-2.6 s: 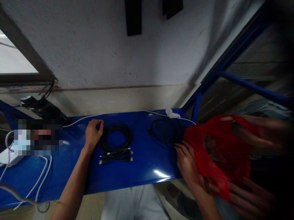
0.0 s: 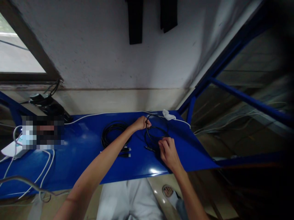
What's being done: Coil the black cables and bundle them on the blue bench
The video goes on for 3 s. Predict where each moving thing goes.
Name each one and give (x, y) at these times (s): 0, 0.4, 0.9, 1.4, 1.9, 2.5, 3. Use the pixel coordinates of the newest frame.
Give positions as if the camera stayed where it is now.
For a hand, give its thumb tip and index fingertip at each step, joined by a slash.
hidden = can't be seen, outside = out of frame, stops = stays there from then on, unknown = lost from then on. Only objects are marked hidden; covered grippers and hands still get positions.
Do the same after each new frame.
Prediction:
black cable: (156, 133) (154, 139) (157, 144) (158, 144) (157, 146) (154, 157) (155, 162)
left hand: (150, 126)/(151, 127) (149, 124)/(151, 123) (144, 116)/(145, 114) (139, 118)/(140, 118) (166, 169)/(159, 152) (158, 173)/(157, 172) (157, 179)/(156, 175)
right hand: (161, 144)/(158, 143) (158, 144)/(155, 145) (158, 145)/(157, 145) (162, 144)/(160, 143) (172, 141)/(170, 139) (141, 124)/(141, 116) (159, 167)/(156, 160)

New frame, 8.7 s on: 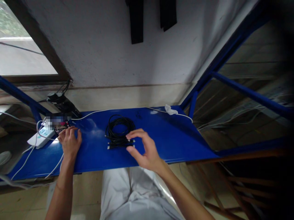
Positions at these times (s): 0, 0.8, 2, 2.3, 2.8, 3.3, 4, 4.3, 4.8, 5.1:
bundle of coiled black cables: (121, 132) (130, 138) (156, 130) stops
right hand: (124, 150)/(125, 135) (127, 156)/(132, 149) (160, 137)/(162, 132) stops

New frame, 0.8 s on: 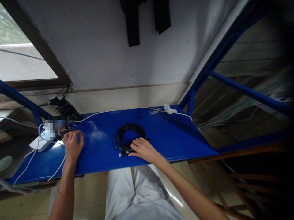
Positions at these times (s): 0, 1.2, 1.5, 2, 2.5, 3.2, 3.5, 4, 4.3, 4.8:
bundle of coiled black cables: (131, 139) (156, 130) stops
left hand: (83, 135)/(82, 132) (80, 133)/(76, 129) (82, 132)/(80, 129) (82, 132)/(81, 131) (81, 132)/(80, 132) (81, 133)/(80, 134) (82, 133)/(81, 134) stops
right hand: (129, 157)/(133, 149) (160, 137)/(162, 131) (159, 137)/(161, 131) (159, 137)/(161, 132) (159, 137)/(161, 132) (159, 137)/(161, 131) (159, 137)/(161, 131) (159, 137)/(162, 130) (160, 137)/(162, 131) (187, 139)/(214, 136)

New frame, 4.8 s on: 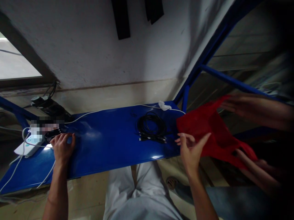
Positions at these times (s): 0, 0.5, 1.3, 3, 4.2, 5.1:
red plastic bag: (209, 131) (203, 130) (192, 133) (196, 135) hidden hidden
right hand: (180, 135)/(207, 131) (180, 130)/(193, 125) (170, 134)/(179, 128) (171, 130)/(176, 136) unknown

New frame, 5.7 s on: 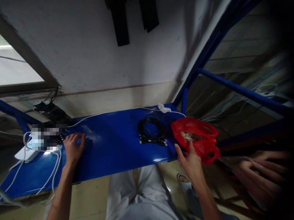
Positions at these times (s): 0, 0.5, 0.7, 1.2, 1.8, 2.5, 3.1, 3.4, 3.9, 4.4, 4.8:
black cable: hidden hidden hidden hidden hidden hidden (156, 114) (156, 114) (157, 112) (161, 105) (156, 112)
left hand: (87, 136)/(86, 135) (131, 123)/(132, 123) (126, 123)/(127, 122) (122, 119)/(120, 118) (120, 118)/(121, 118) (119, 117)/(119, 116) (116, 116)/(117, 117) (117, 116)/(118, 118) (117, 116)/(118, 117) (118, 116)/(121, 117) (138, 120)/(140, 125)
right hand: (175, 145)/(188, 141) (177, 146)/(184, 141) (155, 145)/(159, 134) (149, 140)/(149, 132) (152, 137)/(152, 137) (149, 136)/(153, 135) (152, 121)/(158, 121) (153, 122)/(158, 123) (155, 116)/(159, 117) (160, 110)/(162, 109) (155, 118)/(158, 120)

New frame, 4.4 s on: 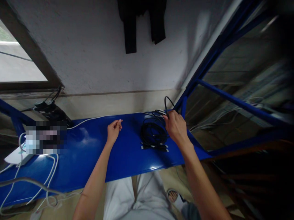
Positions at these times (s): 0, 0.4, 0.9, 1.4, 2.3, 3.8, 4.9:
black cable: (164, 111) (159, 118) (184, 106) (187, 105) (159, 120) (199, 102) (210, 111)
bundle of coiled black cables: (153, 135) (153, 135) (155, 137) (157, 136) (158, 140) stops
left hand: (121, 120)/(123, 121) (141, 125)/(143, 131) (152, 133)/(152, 138) (158, 139)/(158, 142) (156, 126)/(155, 133) (160, 136)/(161, 139) (165, 137)/(164, 145)
right hand: (163, 116)/(165, 116) (158, 124)/(160, 126) (186, 107)/(188, 108) (184, 111)/(187, 112) (155, 131)/(161, 129) (193, 112)/(203, 110) (200, 126)/(216, 131)

